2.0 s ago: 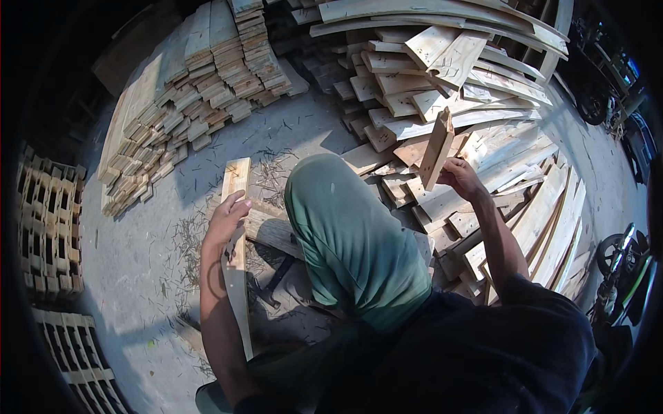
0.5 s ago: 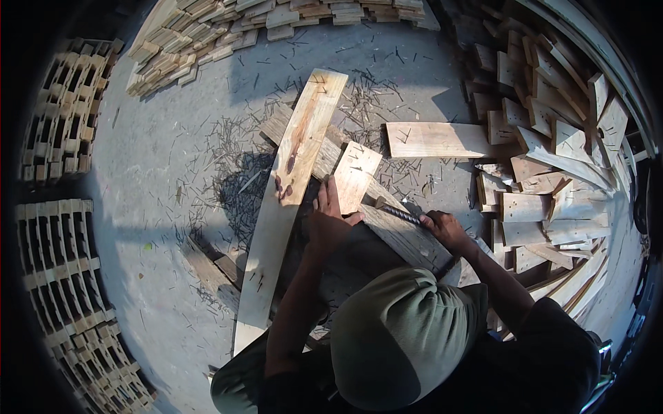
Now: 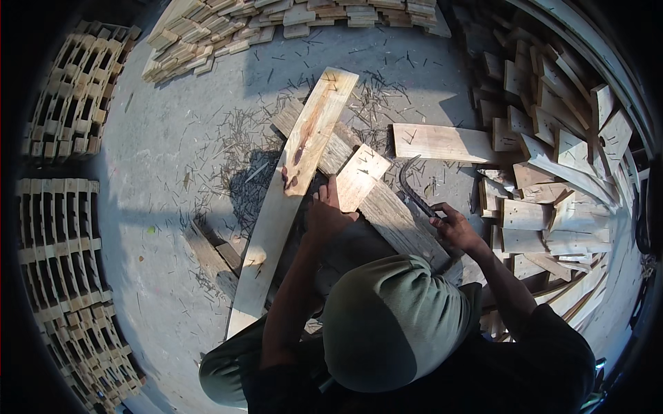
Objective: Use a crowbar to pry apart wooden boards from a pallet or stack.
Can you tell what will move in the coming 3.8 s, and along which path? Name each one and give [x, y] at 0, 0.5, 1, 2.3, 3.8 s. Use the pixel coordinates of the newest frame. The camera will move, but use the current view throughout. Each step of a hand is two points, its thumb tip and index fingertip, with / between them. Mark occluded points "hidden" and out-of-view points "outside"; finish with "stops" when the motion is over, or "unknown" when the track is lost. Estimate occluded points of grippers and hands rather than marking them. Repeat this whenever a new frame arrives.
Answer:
steel crowbar: [418, 200] [446, 191] [442, 185] [410, 177] [425, 182]
short pale wooden board: [359, 178] [358, 178] [362, 182] [371, 180] [376, 182]
left hand: [354, 215]/[332, 174] [344, 187]/[333, 174] [342, 182]/[333, 189] [354, 177]/[319, 180] [361, 180]/[341, 197]
right hand: [431, 221]/[432, 211] [446, 199]/[436, 193] [435, 190]/[441, 183] [419, 188]/[432, 187] [435, 197]/[447, 194]

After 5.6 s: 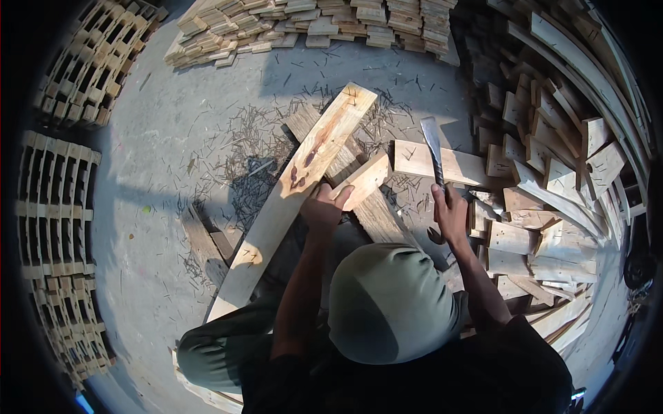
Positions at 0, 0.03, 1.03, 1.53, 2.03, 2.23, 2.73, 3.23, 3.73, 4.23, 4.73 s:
steel crowbar: [439, 178] [449, 175] [422, 166] [400, 157] [405, 148] [403, 159] [426, 175] [424, 168] [446, 190] [421, 187] [425, 182]
short pale wooden board: [362, 181] [362, 180] [372, 191] [368, 193] [359, 194] [354, 210] [358, 207] stops
left hand: [351, 192]/[332, 197] [352, 193]/[334, 198] [363, 196]/[350, 193] [355, 200]/[343, 200] [333, 189]/[325, 199] [330, 196]/[321, 207] [329, 193]/[324, 204] [332, 189]/[325, 201] [339, 185]/[328, 194] stops
right hand: [434, 187]/[438, 203] [441, 181]/[444, 197] [415, 142]/[418, 170] [404, 130]/[407, 157] [405, 120]/[413, 142] [393, 134]/[407, 154] [460, 129]/[456, 152] [461, 138]/[458, 160] [465, 155]/[463, 180] [421, 159]/[426, 183] [446, 151]/[445, 173]

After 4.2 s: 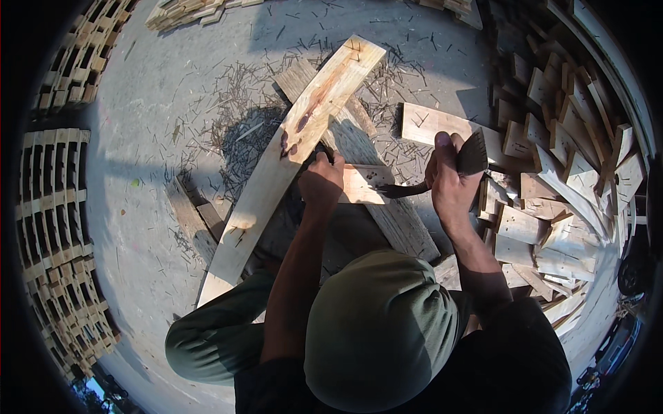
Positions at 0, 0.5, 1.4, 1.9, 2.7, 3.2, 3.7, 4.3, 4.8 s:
steel crowbar: [439, 176] [440, 162] [451, 163] [457, 160] [450, 192] stops
short pale wooden board: [363, 184] [358, 184] [362, 181] [369, 181] [408, 166] [547, 250] [572, 266] stops
short wooden board with a reddish streak: [559, 229] [559, 229] [559, 229] [559, 229] [559, 229] [559, 229] [560, 220] [599, 246] [367, 172]
left hand: [336, 155]/[323, 165] [337, 156]/[324, 165] [336, 153]/[324, 164] [334, 153]/[323, 164] [367, 137]/[355, 144] [433, 215]/[429, 190] [495, 199]/[438, 145] outside/[569, 347] [360, 175]/[336, 154]
right hand: [441, 138]/[443, 168] [466, 127]/[464, 153] [458, 119]/[459, 149] [489, 128]/[483, 140] [445, 162]/[425, 168] [552, 281]/[544, 270] [541, 226]/[553, 233] [582, 258]/[581, 252] [392, 201]/[393, 187]

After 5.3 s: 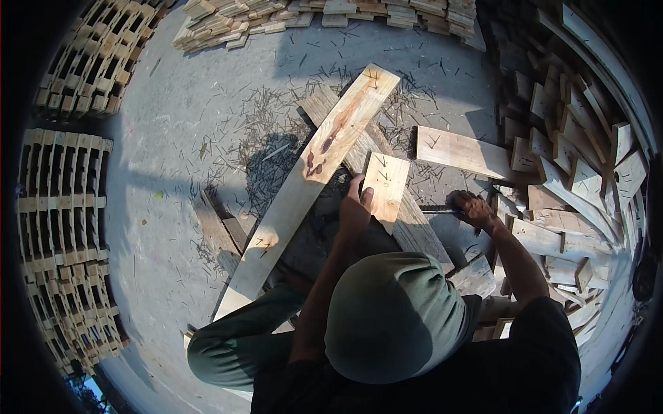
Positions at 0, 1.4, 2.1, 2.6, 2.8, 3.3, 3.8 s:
steel crowbar: [445, 209] [458, 173] [456, 168] [440, 181] [470, 176] [438, 206] [459, 198]
short wooden board with a reddish streak: [384, 189] [392, 173] [393, 167] [395, 167] [399, 171] [399, 188] [400, 189]
left hand: [372, 191]/[358, 180] [378, 168]/[360, 171] [378, 164]/[363, 168] [381, 159]/[366, 165] [385, 166]/[371, 171] [389, 173]/[374, 179] [385, 188]/[370, 195]
right hand: [455, 216]/[453, 197] [461, 208]/[471, 216] [458, 203]/[466, 214] [452, 207]/[464, 212] [463, 206]/[473, 213] [453, 224]/[464, 229] [459, 227]/[466, 234]

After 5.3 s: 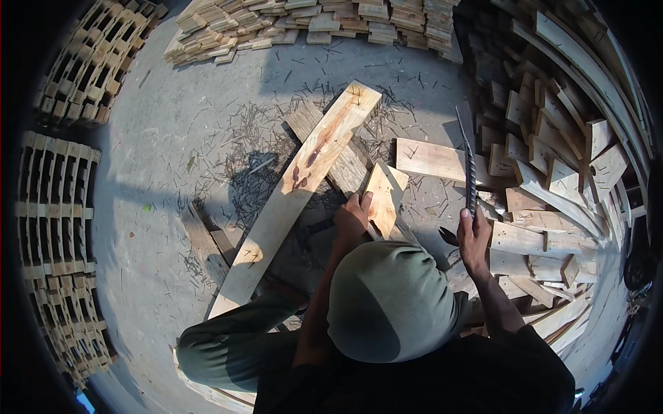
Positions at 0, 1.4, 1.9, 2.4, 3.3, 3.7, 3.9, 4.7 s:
steel crowbar: [470, 186] [461, 173] [481, 173] [401, 163] [388, 154] [400, 148] [395, 149] [436, 179]
short wooden board with a reddish streak: [383, 197] [395, 192] [354, 190] [357, 190] [358, 194] [359, 194] [358, 194] [368, 201]
left hand: [372, 194]/[360, 199] [381, 200]/[369, 191] [339, 208]/[342, 197] [347, 181]/[324, 173] [353, 190]/[334, 195] [354, 190]/[333, 196] [353, 190]/[333, 195] [355, 196]/[343, 200]
right hand: [462, 209]/[465, 221] [447, 186]/[454, 200] [469, 159]/[467, 186] [384, 163]/[391, 180] [371, 159]/[375, 166] [377, 152]/[382, 164] [383, 149]/[390, 165] [451, 144]/[451, 167]

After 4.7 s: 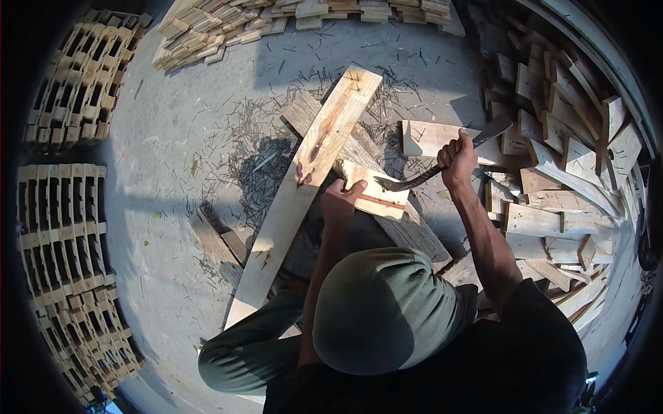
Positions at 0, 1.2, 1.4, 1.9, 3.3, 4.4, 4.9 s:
steel crowbar: [443, 166] [426, 197] [417, 197] [432, 181] [426, 189] [410, 189] [432, 190]
short wooden board with a reddish streak: [374, 190] [366, 214] [360, 215] [366, 214] [367, 195] [368, 191] [373, 198]
left hand: [360, 187]/[348, 192] [363, 180]/[339, 179] [359, 182]/[339, 182] [364, 179]/[343, 179] [344, 191]/[339, 199] [353, 174]/[344, 182] [340, 184]/[329, 191]
right hand: [457, 127]/[459, 152] [433, 172]/[431, 195] [436, 165]/[435, 190] [469, 138]/[465, 164] [453, 175]/[446, 198] [439, 184]/[446, 202] [475, 164]/[465, 193]

